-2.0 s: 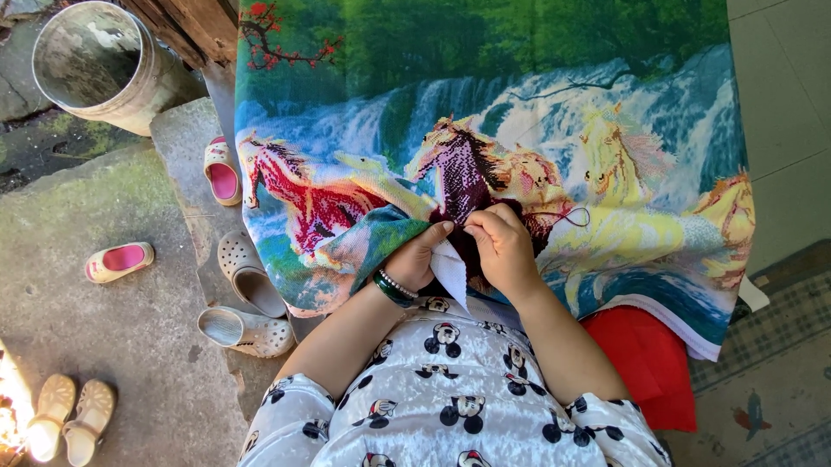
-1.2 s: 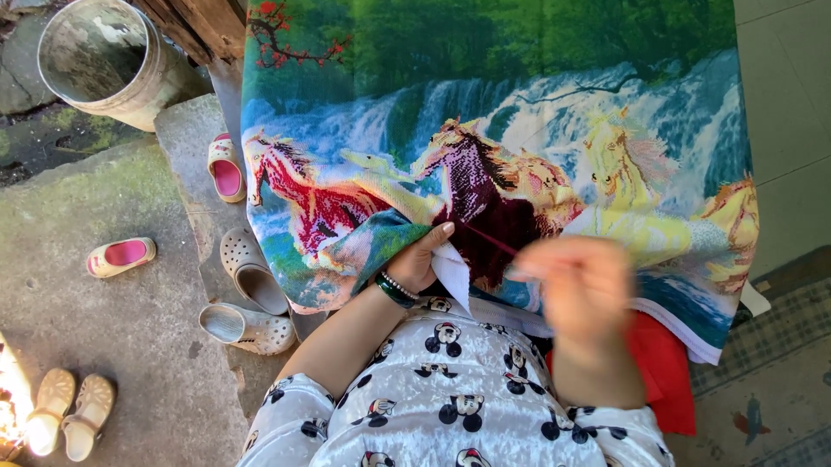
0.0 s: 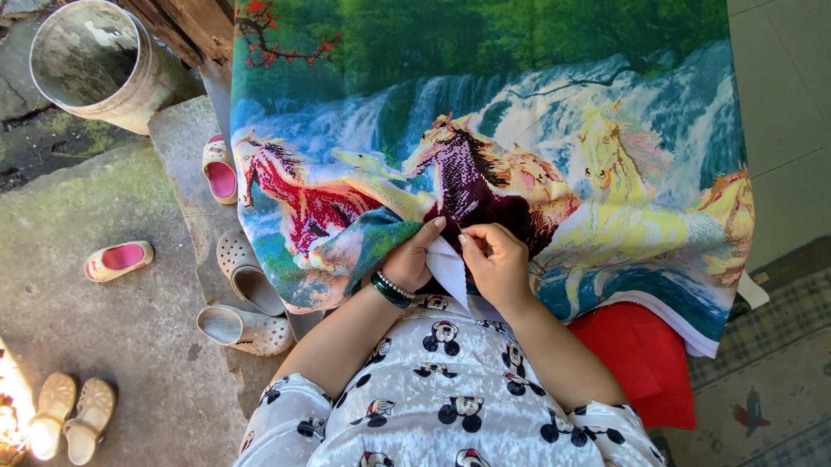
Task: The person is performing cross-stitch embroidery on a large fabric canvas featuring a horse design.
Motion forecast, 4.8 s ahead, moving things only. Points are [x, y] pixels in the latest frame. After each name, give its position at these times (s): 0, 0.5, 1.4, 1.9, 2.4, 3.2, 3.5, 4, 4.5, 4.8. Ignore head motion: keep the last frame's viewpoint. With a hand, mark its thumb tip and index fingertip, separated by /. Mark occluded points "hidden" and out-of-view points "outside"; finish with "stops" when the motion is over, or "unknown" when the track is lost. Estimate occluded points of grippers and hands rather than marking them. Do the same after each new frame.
left hand: [451, 215]/[449, 213] [445, 219]/[446, 224] [452, 211]/[455, 226] [451, 208]/[452, 222] [452, 207]/[456, 225] [450, 211]/[453, 226] [453, 213]/[455, 230] [450, 208]/[454, 225] stops

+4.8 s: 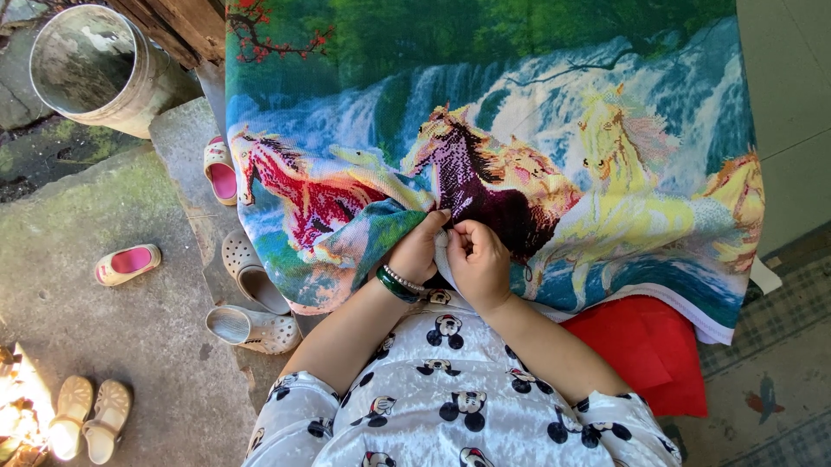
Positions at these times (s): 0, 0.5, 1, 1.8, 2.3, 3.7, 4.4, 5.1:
left hand: [451, 208]/[450, 216] [452, 209]/[451, 216] [450, 209]/[452, 217] [451, 212]/[451, 220] [450, 213]/[450, 219] [456, 193]/[460, 201] [442, 203]/[449, 207] [448, 206]/[451, 218]

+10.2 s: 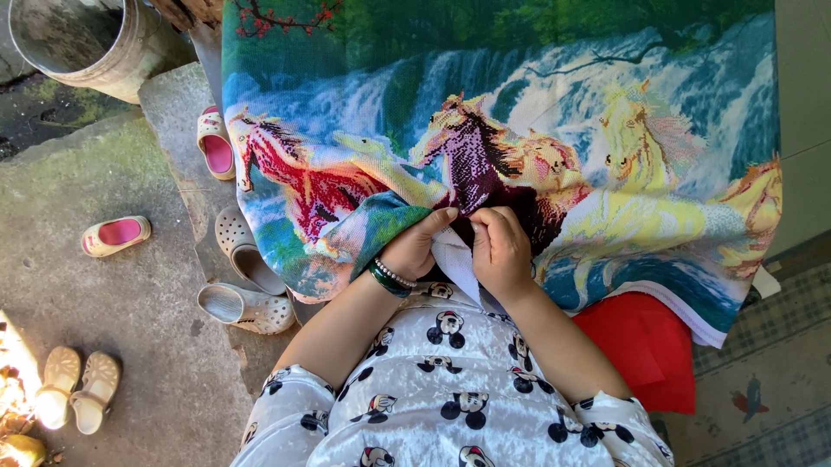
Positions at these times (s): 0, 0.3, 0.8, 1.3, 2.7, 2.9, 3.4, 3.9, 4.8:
horse-print cross-stitch canvas: [499, 134] [498, 133] [499, 134] [499, 131] [499, 133] [504, 136] [522, 134] [523, 135] [521, 126]
needle with dark red thread: [467, 218] [468, 217] [468, 217] [472, 218] hidden [575, 235] [523, 167] [524, 171] [497, 141]
left hand: [459, 201]/[456, 211] [460, 202]/[458, 211] [460, 205]/[456, 215] [451, 207]/[453, 216] [443, 198]/[444, 187] [436, 193]/[452, 220] [442, 207]/[451, 226] [438, 213]/[446, 226] [376, 333]/[397, 294]

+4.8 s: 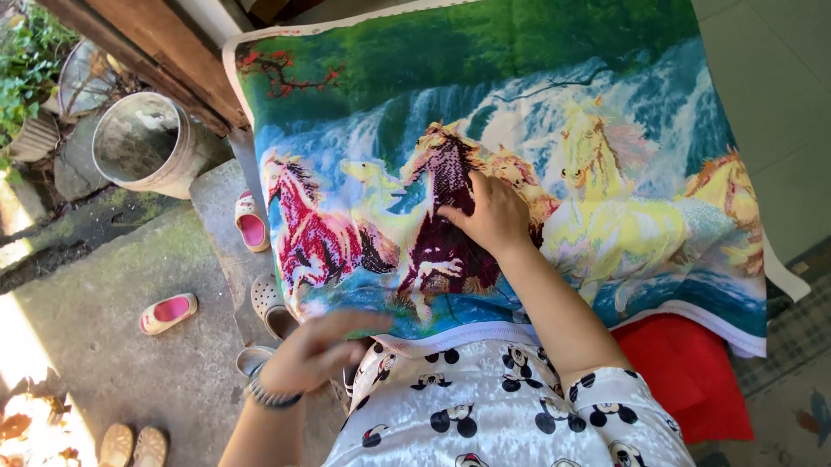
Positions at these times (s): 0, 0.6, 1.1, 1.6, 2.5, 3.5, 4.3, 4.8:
horse-print cross-stitch canvas: [491, 162] [480, 161] [474, 162] [478, 161] [475, 162] stops
needle with dark red thread: [473, 178] [486, 167] [586, 139] [585, 144] stops
left hand: [371, 350]/[390, 316] [463, 172]/[454, 148] [474, 185]/[454, 148] [400, 157]/[365, 130] [399, 167]/[380, 146] [398, 167]/[380, 147] [420, 178]/[397, 147] [456, 202]/[438, 162]
right hand: [442, 209]/[474, 172] [485, 176]/[492, 157] [577, 141]/[592, 142] [586, 143]/[588, 147] [603, 147]/[599, 140] [598, 147]/[594, 142] stops

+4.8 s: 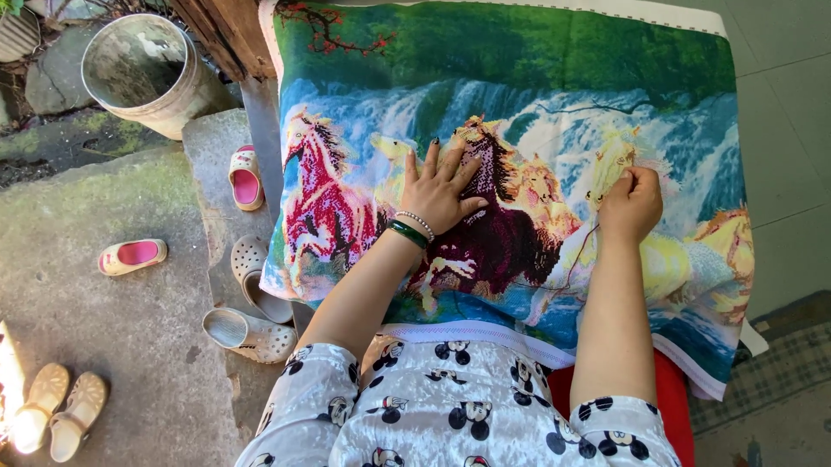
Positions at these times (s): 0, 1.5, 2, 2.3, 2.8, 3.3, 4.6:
left hand: [488, 200]/[477, 157] [491, 194]/[466, 150] [484, 197]/[468, 157] [484, 197]/[468, 158] [484, 197]/[468, 158] [484, 198]/[468, 158] [391, 135]/[411, 128]

